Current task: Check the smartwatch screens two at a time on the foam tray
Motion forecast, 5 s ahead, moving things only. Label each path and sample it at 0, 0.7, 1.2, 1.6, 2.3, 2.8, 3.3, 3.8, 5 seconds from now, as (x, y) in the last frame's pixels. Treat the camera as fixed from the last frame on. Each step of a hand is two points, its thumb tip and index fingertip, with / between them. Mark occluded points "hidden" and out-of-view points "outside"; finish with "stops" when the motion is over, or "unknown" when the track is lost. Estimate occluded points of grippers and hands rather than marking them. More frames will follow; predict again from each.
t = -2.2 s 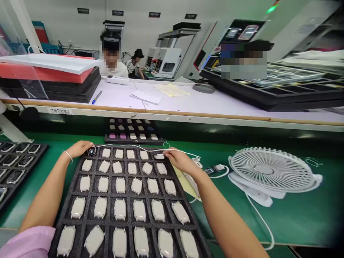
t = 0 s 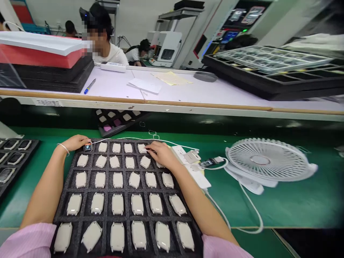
white charging cable: (137, 139) (136, 136) (138, 136) (137, 135) (135, 129) (138, 130) (139, 133) (139, 132) (145, 131)
white charging cable: (149, 150) (146, 144) (147, 147) hidden hidden (178, 156) hidden hidden hidden
left hand: (93, 141)/(90, 146) (105, 148)/(104, 149) (103, 151)/(107, 148) (100, 135)/(103, 139) (106, 140)/(106, 142) (107, 140)/(109, 144) (108, 141)/(109, 144) (107, 140)/(108, 140) (119, 141)/(120, 144)
right hand: (149, 150)/(145, 150) (149, 145)/(145, 145) (143, 150)/(139, 147) (136, 138)/(137, 144) (144, 141)/(145, 146) (144, 141)/(144, 147) (133, 151)/(129, 150) (139, 148)/(136, 150) (138, 145)/(135, 146)

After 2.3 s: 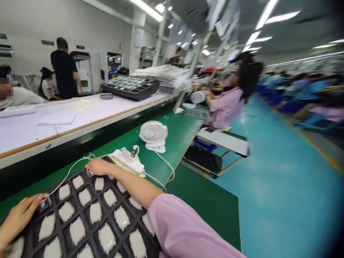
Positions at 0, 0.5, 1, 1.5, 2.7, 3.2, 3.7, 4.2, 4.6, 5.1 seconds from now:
white charging cable: (78, 161) (80, 160) (82, 162) (81, 162) (87, 157) (87, 157) (86, 157) (86, 157) (89, 156) (84, 161)
white charging cable: hidden (120, 163) hidden hidden hidden hidden (102, 155) (119, 172) (117, 167) (118, 168)
left hand: (45, 195)/(51, 196) (46, 194)/(54, 195) (47, 195)/(55, 196) (45, 194)/(49, 193) (63, 185)/(68, 186) (66, 185)/(70, 188) (67, 185)/(70, 189) (67, 185)/(70, 190) (68, 184)/(72, 186) (43, 181)/(46, 180)
right hand: (89, 167)/(93, 171) (90, 167)/(94, 172) (83, 185)/(80, 186) (88, 177)/(87, 181) (87, 174)/(86, 177) (87, 174)/(87, 177) (103, 157)/(101, 158) (120, 172)/(118, 175) (118, 169)/(115, 170) (117, 170)/(115, 172)

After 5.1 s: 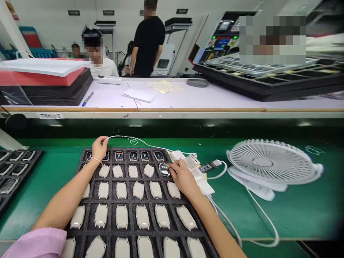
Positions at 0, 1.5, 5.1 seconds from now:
white charging cable: (139, 140) (134, 138) (124, 146)
white charging cable: (169, 166) (200, 178) (183, 174)
white smartwatch: (164, 169) (163, 169) (171, 172)
left hand: (106, 138)/(107, 138) (106, 146)/(108, 148) (96, 139)/(97, 138)
right hand: (168, 167)/(163, 167) (170, 165)/(165, 168) (175, 170)/(173, 172)

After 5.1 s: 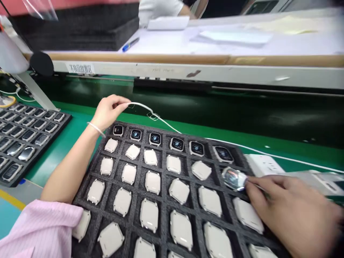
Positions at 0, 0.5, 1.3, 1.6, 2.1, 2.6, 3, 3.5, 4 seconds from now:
white charging cable: (167, 124) (189, 133) (195, 133) (196, 132) (194, 133) (187, 132) (191, 131) (174, 124) (176, 123)
white charging cable: (260, 188) (241, 167) (217, 156) (213, 154) (311, 212) (297, 207) (217, 149) (278, 216) (263, 211)
white smartwatch: (234, 178) (227, 174) stops
white smartwatch: (201, 170) (201, 170) (204, 162) (201, 163) (199, 166) (198, 167) (203, 165) hidden hidden
white smartwatch: (174, 163) (174, 163) (174, 163) (174, 163) (174, 163) (174, 163) (174, 163) (178, 161) (171, 157)
left hand: (128, 108)/(129, 108) (110, 148)/(110, 149) (117, 139)/(117, 141) (115, 139)/(117, 140) (119, 136)/(116, 139) (119, 138)/(117, 141) (120, 138)/(116, 140) (114, 135)/(114, 138) (114, 133)/(111, 135)
right hand: (244, 178)/(235, 179) (254, 172)/(243, 170) (218, 159)/(206, 164) (214, 161)/(200, 159) (213, 162)/(204, 165) (212, 163)/(204, 166) (220, 157)/(208, 159) (189, 158)/(181, 159) (183, 156)/(175, 157)

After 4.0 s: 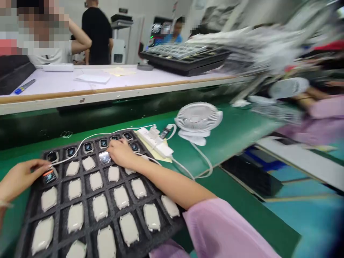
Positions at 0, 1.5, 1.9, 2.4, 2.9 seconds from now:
white charging cable: (99, 134) (105, 137) stops
white charging cable: (149, 159) (146, 166) (95, 160) (95, 160) (142, 164)
left hand: (51, 165)/(50, 168) (69, 159)/(72, 164) (72, 163)/(71, 171) (72, 163)/(70, 173) (72, 164)/(73, 172)
right hand: (111, 153)/(109, 156) (98, 161)/(96, 165) stops

